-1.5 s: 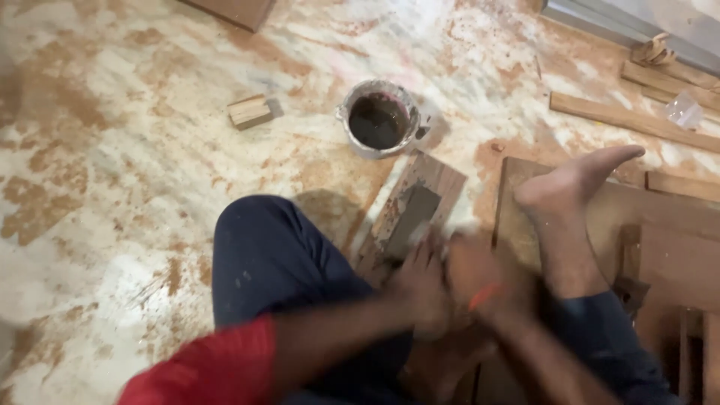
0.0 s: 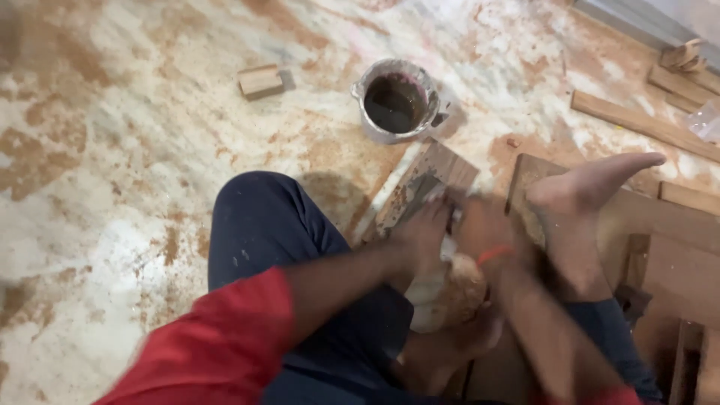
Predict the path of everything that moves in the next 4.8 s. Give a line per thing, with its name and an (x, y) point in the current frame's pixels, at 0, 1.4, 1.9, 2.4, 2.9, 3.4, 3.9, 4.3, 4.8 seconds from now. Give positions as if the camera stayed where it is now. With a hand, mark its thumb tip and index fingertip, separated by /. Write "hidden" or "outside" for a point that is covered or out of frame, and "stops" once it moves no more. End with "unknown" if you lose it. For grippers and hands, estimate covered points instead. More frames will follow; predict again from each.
black metal plane blade with a label: (452, 210) (450, 226) (436, 257) (438, 263) (456, 232) (467, 211) (469, 211) (462, 204) (441, 217)
left hand: (449, 262)/(444, 204) (447, 285)/(435, 219) (434, 309)/(426, 254) (446, 317)/(433, 259) (462, 281)/(447, 224) (460, 262)/(458, 207) (460, 259)/(458, 202) (450, 250)/(452, 194) (424, 275)/(432, 214)
right hand: (451, 222)/(444, 195) (450, 232)/(438, 210) (450, 261)/(449, 250) (446, 264)/(431, 230) (461, 251)/(450, 223) (461, 222)/(458, 200) (463, 221)/(464, 194) (454, 212)/(453, 189) (447, 218)/(441, 195)

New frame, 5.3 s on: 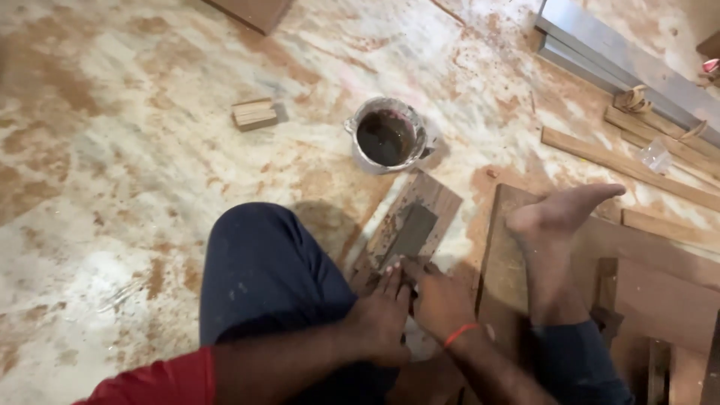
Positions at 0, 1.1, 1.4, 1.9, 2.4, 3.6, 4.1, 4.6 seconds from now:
black metal plane blade with a label: (411, 281) (456, 239) (440, 261) (455, 237) (457, 232) (441, 228) (438, 237) (428, 256)
left hand: (408, 345)/(413, 275) (451, 286)/(442, 230) (452, 323)/(437, 262) (452, 289)/(443, 233) (451, 278)/(445, 228) (433, 277)/(435, 223) (437, 287)/(428, 230) (425, 325)/(417, 257)
right hand: (422, 281)/(408, 253) (449, 240)/(448, 226) (449, 277)/(433, 245) (448, 246)/(444, 225) (452, 241)/(450, 219) (435, 233)/(434, 214) (433, 236)/(429, 221) (430, 266)/(417, 245)

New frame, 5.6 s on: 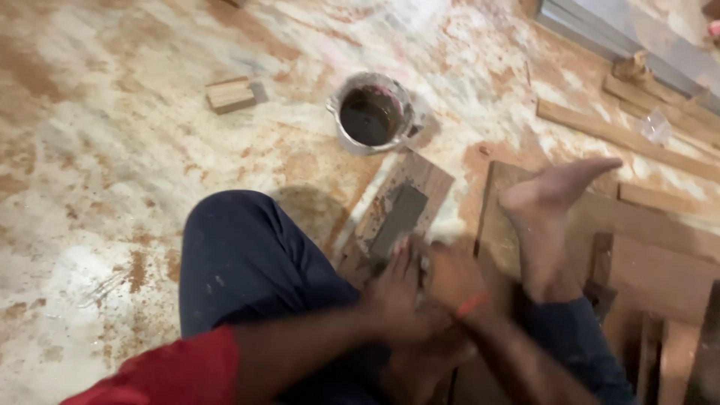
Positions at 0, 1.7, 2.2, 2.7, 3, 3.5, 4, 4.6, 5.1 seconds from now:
black metal plane blade with a label: (421, 259) hidden hidden hidden hidden (467, 277) (430, 293) (432, 284) (430, 287)
left hand: (442, 307)/(410, 247) (365, 111)/(363, 107) unknown
right hand: (427, 268)/(413, 237) (708, 172)/(648, 161) (718, 221)/(654, 195) outside outside/(708, 372) (462, 284)/(456, 258) (430, 298)/(423, 264) (423, 296)/(414, 281) (423, 296)/(412, 282)

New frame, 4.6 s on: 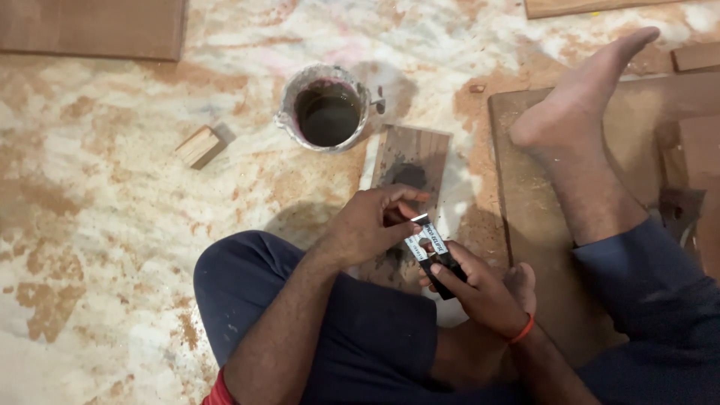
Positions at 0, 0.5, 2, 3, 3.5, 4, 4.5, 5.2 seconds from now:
black metal plane blade with a label: (435, 256) (434, 260) (443, 238) (444, 188) (432, 230) (422, 250) (432, 221) (433, 252)
left hand: (418, 231)/(426, 199) (426, 224)/(433, 201) (382, 198)/(393, 177) (449, 236)/(438, 177) (430, 302)/(422, 229) (446, 303)/(415, 233) (457, 290)/(424, 213) (463, 309)/(432, 241)
right hand: (434, 270)/(424, 256) (434, 269)/(422, 257) (438, 249)/(434, 223) (437, 201)/(428, 173) (432, 244)/(412, 215) (431, 249)/(414, 223) (439, 231)/(414, 209) (445, 256)/(445, 234)

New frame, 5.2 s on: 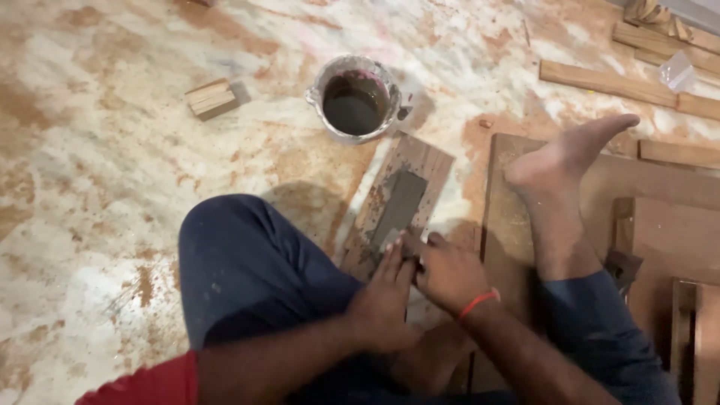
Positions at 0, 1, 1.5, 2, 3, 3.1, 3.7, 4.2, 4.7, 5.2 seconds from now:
black metal plane blade with a label: (415, 258) (446, 214) (445, 202) (444, 216) (423, 257) (447, 213) (447, 222) (412, 254) (416, 239) (433, 205)
left hand: (432, 316)/(415, 248) (454, 270)/(433, 207) (454, 258)/(438, 194) (443, 262)/(433, 211) (444, 297)/(419, 238) (447, 264)/(433, 206) (447, 280)/(437, 215) (423, 312)/(407, 245) (420, 311)/(407, 240) (428, 259)/(420, 195)
right hand: (425, 264)/(429, 244) (442, 222)/(436, 199) (444, 218)/(437, 192) (439, 230)/(433, 204) (424, 273)/(414, 236) (431, 245)/(425, 215) (442, 236)/(437, 215) (427, 265)/(402, 236) (415, 251)/(406, 225) (430, 216)/(420, 187)

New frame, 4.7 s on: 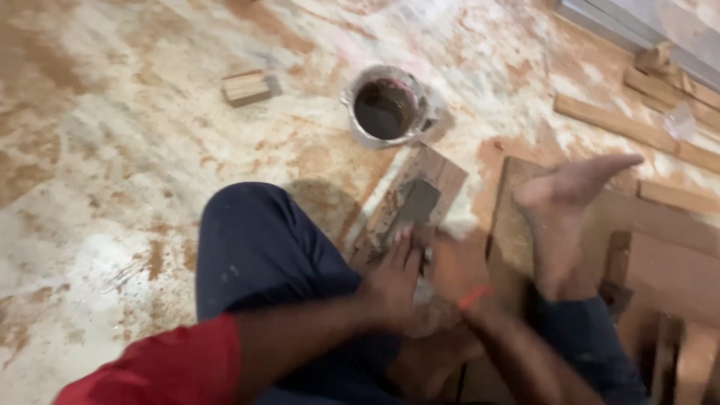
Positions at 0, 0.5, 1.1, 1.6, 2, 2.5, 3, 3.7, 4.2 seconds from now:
black metal plane blade with a label: (424, 250) (443, 219) (433, 239) (415, 261) (417, 266) (433, 252) (450, 222) (457, 290) (431, 294)
left hand: (422, 319)/(414, 250) (433, 270)/(431, 208) (410, 297)/(419, 228) (401, 321)/(412, 252) (407, 328)/(411, 256) (441, 302)/(425, 242) (445, 275)/(440, 214) (380, 119)/(377, 120) (413, 149)/(426, 148)
right hand: (422, 261)/(416, 236) (440, 229)/(433, 201) (424, 248)/(418, 222) (421, 265)/(409, 237) (426, 264)/(411, 236) (435, 275)/(422, 241) (445, 230)/(444, 206) (441, 299)/(453, 269) (452, 275)/(417, 276)

